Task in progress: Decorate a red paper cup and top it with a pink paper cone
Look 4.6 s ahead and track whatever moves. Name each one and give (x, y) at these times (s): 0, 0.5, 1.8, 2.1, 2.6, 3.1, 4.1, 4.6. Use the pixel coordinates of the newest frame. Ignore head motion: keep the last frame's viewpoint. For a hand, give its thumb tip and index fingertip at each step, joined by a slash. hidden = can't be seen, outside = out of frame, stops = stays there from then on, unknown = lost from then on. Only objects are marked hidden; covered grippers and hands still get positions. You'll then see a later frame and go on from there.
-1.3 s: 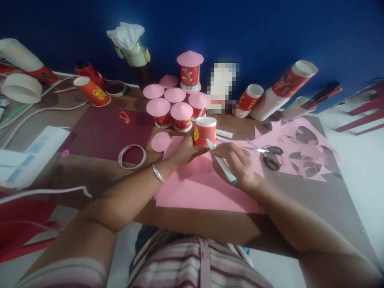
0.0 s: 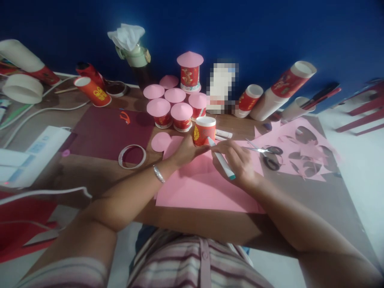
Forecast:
white marker with teal end: (221, 159) (223, 160) (219, 159) (219, 160) (219, 160) (226, 162) (229, 144) (233, 140)
left hand: (214, 145)/(209, 134) (214, 144)/(208, 135) (220, 150)/(208, 137) (219, 149)/(206, 137) (216, 147)/(206, 136) (211, 141)/(207, 135) (206, 139)/(209, 133) (207, 141)/(210, 133)
right hand: (216, 154)/(211, 151) (217, 155)/(212, 152) (216, 155)/(209, 150) (216, 155)/(208, 151) (217, 155)/(209, 152) (217, 155)/(213, 154) (219, 146)/(215, 140) (226, 140)/(223, 138)

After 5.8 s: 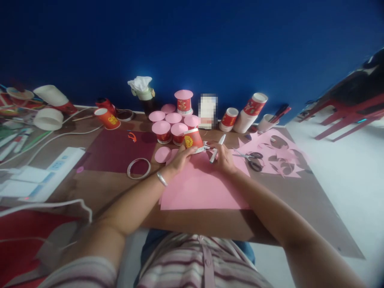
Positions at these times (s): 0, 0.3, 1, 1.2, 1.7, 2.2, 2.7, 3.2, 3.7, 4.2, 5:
white marker with teal end: (218, 148) (216, 150) (214, 152) (211, 154) (213, 153) (215, 154) (216, 153) (216, 152) (215, 156) (214, 155) (220, 136)
left hand: (197, 147)/(199, 141) (205, 151)/(204, 145) (206, 154)/(199, 147) (206, 155)/(200, 148) (207, 157)/(201, 148) (207, 156)/(202, 149) (204, 154)/(201, 145) (206, 154)/(201, 145) (206, 155)/(201, 146) (207, 155)/(203, 146) (204, 152)/(200, 143)
right hand: (208, 153)/(208, 146) (209, 153)/(207, 151) (207, 156)/(206, 152) (208, 159)/(205, 156) (209, 158)/(206, 153) (213, 159)/(208, 153) (215, 159)/(208, 152) (214, 157)/(207, 149) (213, 162)/(206, 154) (214, 160)/(206, 152) (216, 139)/(211, 134)

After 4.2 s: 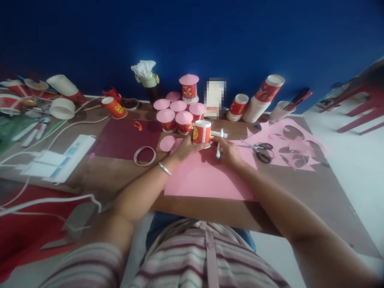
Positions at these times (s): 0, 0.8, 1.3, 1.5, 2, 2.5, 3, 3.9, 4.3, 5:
white marker with teal end: (220, 144) (226, 124) (227, 135) (232, 133) (216, 146) (215, 145) (216, 142) (221, 139) (221, 139) (216, 147)
right hand: (219, 150)/(211, 141) (222, 128)/(216, 122) (221, 133)/(216, 126) (222, 133)/(217, 123) (210, 142)/(208, 140) (210, 142)/(206, 138) (211, 139)/(209, 138) (215, 136)/(214, 135) (216, 136)/(215, 136) (211, 143)/(209, 142)

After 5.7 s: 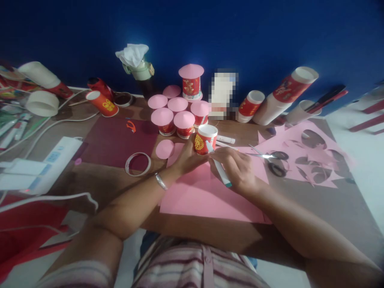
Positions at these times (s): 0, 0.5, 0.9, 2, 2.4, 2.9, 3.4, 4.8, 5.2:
white marker with teal end: (219, 166) (216, 168) (215, 169) (223, 162) (222, 169) (218, 167) (223, 164) (228, 163) (231, 164)
left hand: (219, 153)/(205, 145) (218, 151)/(204, 140) (215, 152)/(205, 139) (215, 150)/(204, 136) (214, 150)/(205, 135) (217, 152)/(204, 141) (216, 152)/(205, 137) (214, 152)/(205, 137) (210, 149)/(207, 137)
right hand: (215, 161)/(209, 158) (210, 161)/(208, 160) (210, 162)/(207, 162) (218, 156)/(216, 156) (215, 161)/(213, 162) (212, 161)/(208, 159) (217, 157)/(214, 156) stops

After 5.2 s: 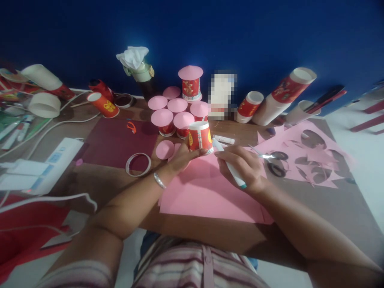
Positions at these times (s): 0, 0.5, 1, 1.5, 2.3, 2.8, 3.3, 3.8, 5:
red paper cup with gold emblem: (200, 137) (210, 147) (201, 139) (200, 137) (202, 139) stops
white marker with teal end: (230, 164) (248, 134) (242, 144) (237, 155) (232, 164) (235, 163) (235, 163) stops
left hand: (210, 150)/(206, 138) (207, 149)/(203, 135) (210, 152)/(209, 140) (209, 151)/(207, 140) (211, 154)/(209, 144) (212, 154)/(210, 145) stops
right hand: (220, 158)/(215, 156) (239, 133)/(238, 130) (232, 140)/(228, 138) (222, 150)/(230, 150) (217, 156)/(223, 156) (219, 154)/(224, 156) (219, 152)/(223, 157) (218, 153)/(222, 155) (219, 152)/(221, 154)

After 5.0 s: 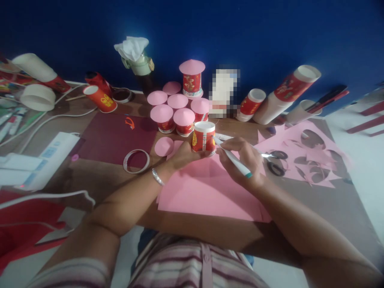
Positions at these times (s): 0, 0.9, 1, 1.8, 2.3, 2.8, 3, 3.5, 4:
white marker with teal end: (233, 159) (229, 165) (230, 165) (231, 161) (226, 164) (231, 164) (230, 162) (226, 163) (225, 167)
right hand: (219, 150)/(222, 152) (218, 155)/(218, 157) (219, 154)/(219, 157) (219, 152)/(219, 152) (216, 156)/(215, 157) (220, 154)/(218, 154) (221, 154)/(217, 152) (217, 155)/(214, 155) (215, 158)/(214, 159)

